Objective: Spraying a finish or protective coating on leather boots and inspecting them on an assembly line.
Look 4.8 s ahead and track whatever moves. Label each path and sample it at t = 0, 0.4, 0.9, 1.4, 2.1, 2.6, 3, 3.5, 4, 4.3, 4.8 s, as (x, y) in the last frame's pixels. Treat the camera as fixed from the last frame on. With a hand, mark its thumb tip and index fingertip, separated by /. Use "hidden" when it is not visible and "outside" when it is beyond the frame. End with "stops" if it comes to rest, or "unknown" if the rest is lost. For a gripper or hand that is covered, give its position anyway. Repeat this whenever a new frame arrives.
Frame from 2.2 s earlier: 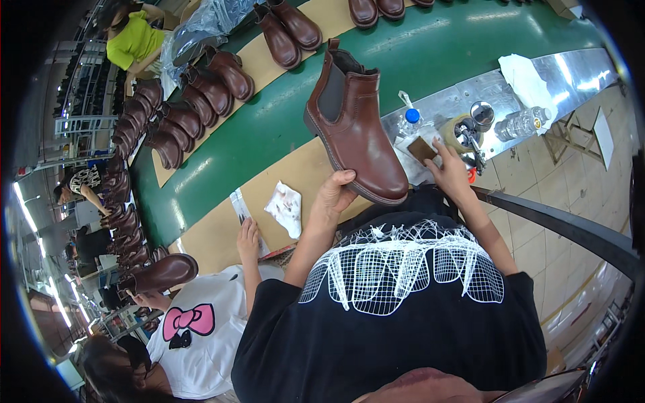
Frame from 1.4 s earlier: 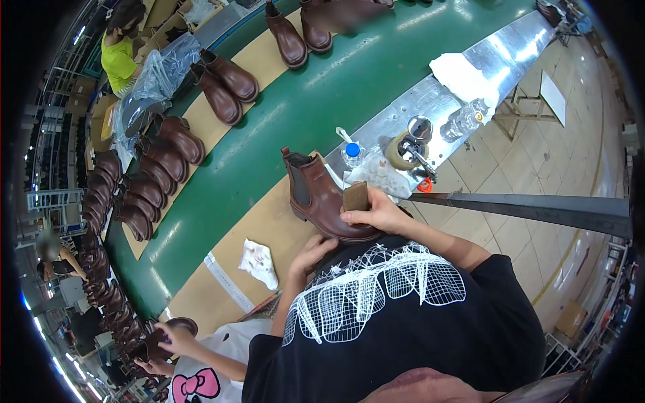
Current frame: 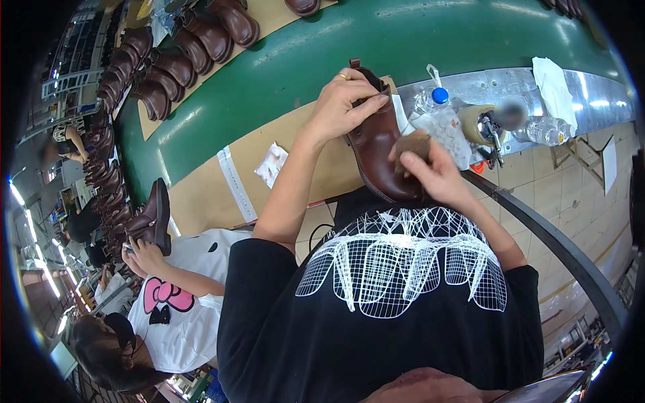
small brown rectangular pad: (411, 150) (397, 109) (388, 118) (409, 113) (408, 123) (416, 123) (420, 119) (404, 118) (411, 116) (428, 131) (433, 138)
left hand: (385, 103)/(381, 97) (384, 93)/(383, 100) (385, 92)/(386, 100) (392, 92)/(390, 101) (397, 91)/(391, 105) (398, 90)/(393, 103) (398, 92)/(395, 100) (397, 92)/(395, 100) (395, 89)/(389, 103) (386, 92)/(391, 87) (341, 143)/(361, 144)
right hand: (405, 155)/(402, 144) (400, 119)/(400, 106) (403, 123)/(399, 115) (415, 119)/(412, 111) (414, 129)/(412, 122) (419, 131)/(417, 122) (423, 126)/(422, 119) (416, 123)/(414, 113) (419, 121)/(420, 113) (427, 140)/(432, 116) (407, 153)/(404, 136)

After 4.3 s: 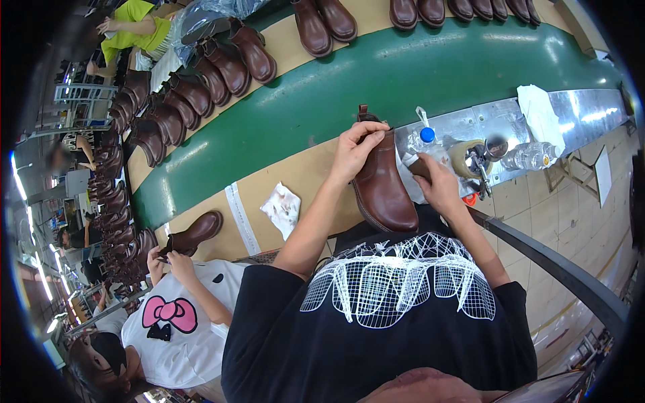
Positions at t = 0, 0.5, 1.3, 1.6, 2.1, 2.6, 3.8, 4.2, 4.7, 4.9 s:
brown leather ankle boot: (381, 181) (371, 176) (362, 172) (358, 169) (358, 163) (361, 158) (372, 118) (377, 121) (365, 129) (369, 127)
metal spray gun with cup: (483, 161) (483, 161) (478, 159) (477, 156) (492, 164) (498, 164) (500, 143) stops
left hand: (380, 135)/(383, 130) (340, 182)/(358, 183) (334, 182)/(367, 173) (329, 181)/(363, 171) (326, 176)/(358, 165) (327, 172)/(358, 165) (351, 151)/(370, 130) (348, 149)/(370, 126) (324, 135)/(379, 133) (322, 136)/(378, 129)
right hand: (418, 177)/(422, 154) (399, 189)/(396, 174) (470, 207)/(483, 199) (472, 189)/(482, 181) (480, 185)/(487, 183) (484, 183)/(489, 184) (492, 185)/(493, 158) (492, 181)/(491, 158) (494, 190)/(495, 163) (496, 189)/(498, 161)

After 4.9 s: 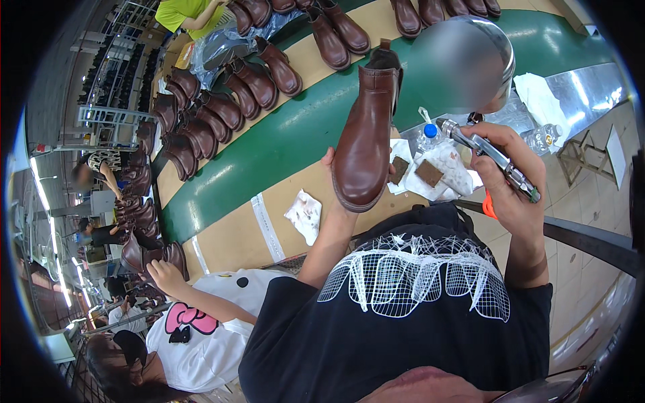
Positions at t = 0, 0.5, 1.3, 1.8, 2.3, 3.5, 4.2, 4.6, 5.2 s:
brown leather ankle boot: (367, 133) (365, 130) (355, 135) (344, 130) (342, 135) (307, 43) outside (375, 2) outside
metal spray gun with cup: (475, 119) (482, 118) (491, 120) (473, 134) (470, 127) (504, 121) (514, 130) stops
left hand: (325, 145)/(376, 134) (330, 148)/(367, 131) (322, 150)/(365, 137) (334, 153)/(360, 144) (318, 154)/(357, 140) (315, 73)/(316, 73) (396, 21)/(388, 19) (370, 33)/(364, 32) (381, 22)/(378, 23)
right hand: (473, 162)/(471, 135) (479, 157)/(475, 133) (491, 154)/(486, 132) (477, 167)/(470, 146) (474, 160)/(466, 141) (505, 148)/(498, 132) (517, 153)/(513, 142) stops

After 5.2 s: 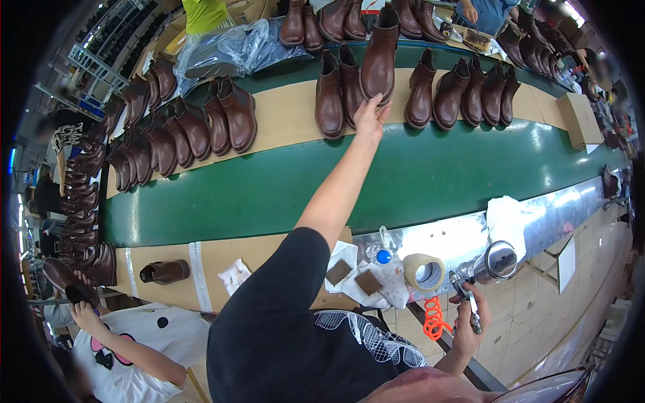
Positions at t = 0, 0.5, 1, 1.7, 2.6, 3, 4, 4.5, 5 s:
brown leather ankle boot: (379, 58) (393, 94) stops
brown leather ankle boot: (351, 86) (351, 86) (354, 83) (318, 104) (308, 247) (308, 243) (304, 246) (301, 250) (293, 276)
metal spray gun with cup: (474, 280) (473, 279) (467, 273) (484, 287) (453, 348) (428, 352) (459, 347) (445, 355) (425, 360)
left hand: (380, 97)/(376, 95) (369, 117)/(367, 128) (361, 101)/(360, 110) (294, 122)/(354, 112) (327, 275)/(303, 233) (330, 272)/(306, 231) (319, 276)/(305, 227) (296, 268)/(299, 226) (267, 250)/(311, 248)
right hand: (466, 302)/(466, 286) (465, 300)/(466, 285) (460, 294)/(461, 279) (472, 312)/(472, 287) (425, 380)/(437, 349) (399, 389)/(414, 357) (434, 379)/(442, 347) (418, 383)/(431, 355) (403, 390)/(413, 364)

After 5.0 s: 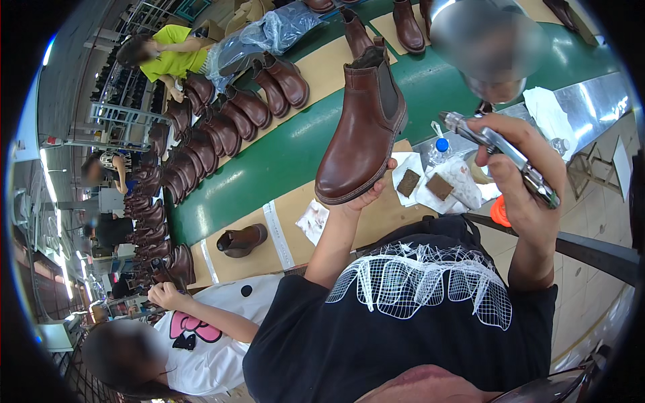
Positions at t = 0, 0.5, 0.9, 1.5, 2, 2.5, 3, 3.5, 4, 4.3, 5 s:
brown leather ankle boot: (363, 126) (362, 121) (364, 125) (365, 131) (372, 133) (371, 136) (365, 128) (369, 129) (366, 129) (361, 133) (369, 132)
metal spray gun with cup: (484, 109) (474, 130) (467, 154) (496, 141) (503, 128) (511, 92) (476, 137) (478, 147) (469, 158) (485, 149) (486, 133)
left hand: (339, 148)/(378, 137) (340, 146)/(383, 140) (340, 145)/(386, 138) (339, 146)/(392, 147) (342, 149)/(390, 150) (344, 151)/(391, 152) (340, 150)/(382, 141) (341, 149)/(384, 141) (342, 148)/(385, 141) (339, 148)/(383, 138) (344, 160)/(390, 137)
right hand: (487, 160)/(482, 130) (472, 180)/(473, 149) (465, 205)/(467, 174) (492, 180)/(490, 159) (500, 173)/(498, 146) (507, 129)/(501, 107) (473, 189)/(473, 156) (473, 203)/(477, 170) (467, 206)/(470, 178) (480, 195)/(478, 171) (482, 180)/(479, 151)

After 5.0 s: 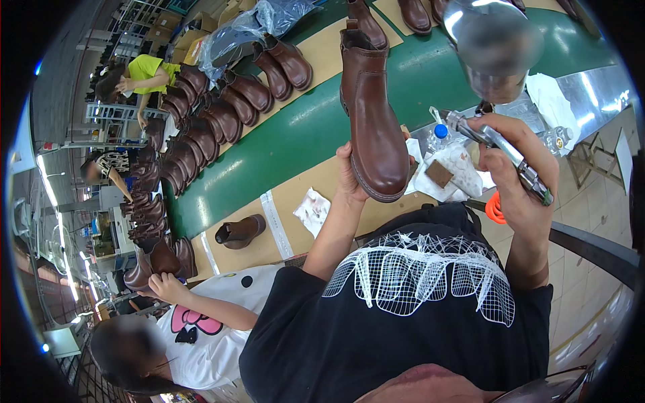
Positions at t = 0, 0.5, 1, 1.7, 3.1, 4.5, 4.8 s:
brown leather ankle boot: (371, 116) (360, 108) (349, 98) (339, 89) (361, 116) (347, 120) (355, 118)
metal spray gun with cup: (485, 109) (474, 115) (452, 140) (432, 139) (478, 116) (442, 150) (464, 128)
left hand: (346, 142)/(391, 121) (363, 144)/(373, 124) (369, 141)/(357, 116) (377, 134)/(331, 118) (339, 142)/(370, 127) (330, 131)/(375, 128) (331, 133)/(376, 132)
right hand: (483, 153)/(478, 126) (471, 164)/(470, 134) (454, 180)/(454, 152) (430, 179)/(431, 155) (467, 156)/(467, 131) (447, 197)/(444, 172) (457, 179)/(456, 152)

